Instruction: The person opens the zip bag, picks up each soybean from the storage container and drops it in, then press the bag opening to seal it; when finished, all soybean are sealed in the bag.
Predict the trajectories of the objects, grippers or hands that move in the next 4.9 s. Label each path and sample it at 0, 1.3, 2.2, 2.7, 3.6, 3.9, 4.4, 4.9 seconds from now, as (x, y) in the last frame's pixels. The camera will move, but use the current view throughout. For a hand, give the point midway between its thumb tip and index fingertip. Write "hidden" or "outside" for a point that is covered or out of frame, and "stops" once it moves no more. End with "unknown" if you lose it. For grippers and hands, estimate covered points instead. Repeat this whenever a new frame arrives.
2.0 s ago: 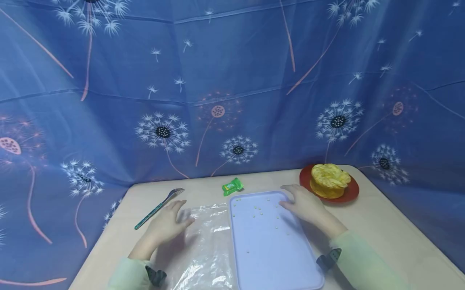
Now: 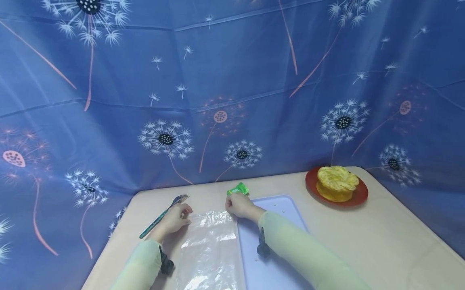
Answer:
clear plastic zip bag: (209, 253) (210, 262) (212, 263) (213, 262) (213, 261) (217, 261) (208, 259) (207, 261)
left hand: (194, 219) (203, 223) (211, 224) (211, 224) (217, 238) (221, 250) (212, 222) (204, 222)
right hand: (232, 211) (217, 219) (217, 222) (217, 219) (220, 213) stops

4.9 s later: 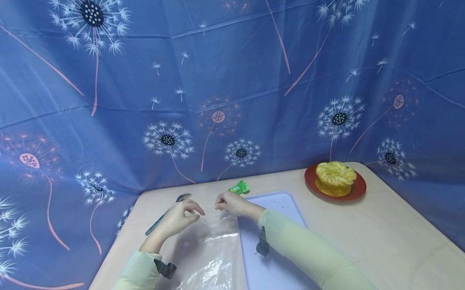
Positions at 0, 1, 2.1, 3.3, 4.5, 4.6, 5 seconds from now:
small yellow soybean: hidden hidden (240, 205) (238, 200) (213, 203) hidden hidden
right hand: (220, 210) (221, 210) (244, 208) (243, 202) (218, 207) (219, 206) (236, 194)

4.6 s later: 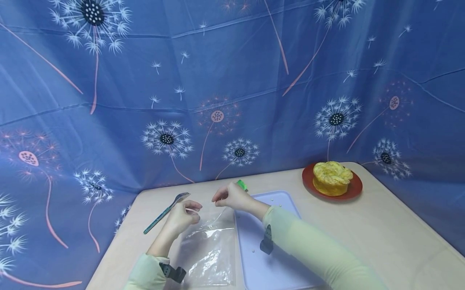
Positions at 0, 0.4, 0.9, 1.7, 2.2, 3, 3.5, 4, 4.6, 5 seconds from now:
small yellow soybean: hidden hidden (244, 202) (243, 201) (234, 192) (215, 202) hidden hidden hidden hidden
right hand: (217, 205) (235, 193) (247, 199) (247, 203) (238, 194) (219, 204) (234, 190) (243, 200) (242, 204) (242, 203)

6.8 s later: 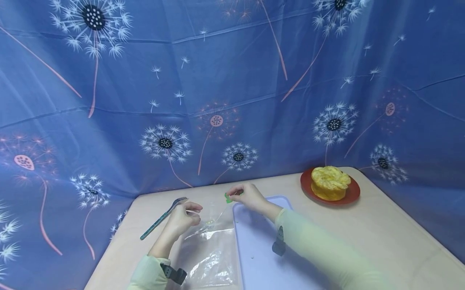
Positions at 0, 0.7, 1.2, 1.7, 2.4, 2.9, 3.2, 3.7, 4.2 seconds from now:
small yellow soybean: hidden (257, 212) (257, 212) (256, 209) (227, 197) (214, 205) hidden hidden hidden
right hand: (232, 198) (260, 210) (262, 214) (261, 209) (232, 200) (219, 207) (222, 204) (256, 192) (274, 203)

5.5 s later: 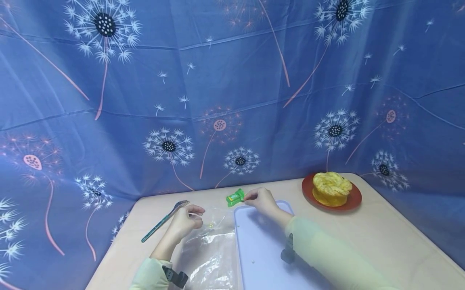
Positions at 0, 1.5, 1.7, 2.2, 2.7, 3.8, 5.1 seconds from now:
small yellow soybean: (262, 217) (262, 217) (262, 217) (262, 216) (262, 216) (225, 204) hidden
right hand: (249, 203) (256, 202) (264, 208) (267, 218) (268, 218) (230, 207) (243, 222)

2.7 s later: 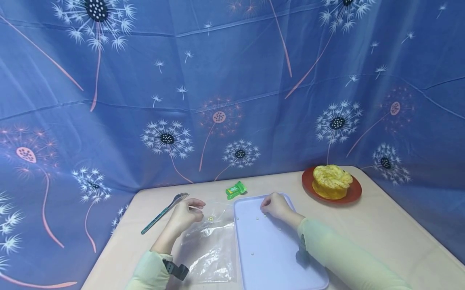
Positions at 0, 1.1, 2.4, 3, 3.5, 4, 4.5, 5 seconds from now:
small yellow soybean: (262, 210) (225, 199) hidden hidden hidden hidden hidden hidden
small yellow soybean: (238, 219) (238, 219) (238, 219) (237, 218) (238, 204) (220, 204) hidden hidden
right hand: (267, 212) (230, 201) (242, 216) (241, 220) (242, 206) (224, 205) (224, 203) (249, 200)

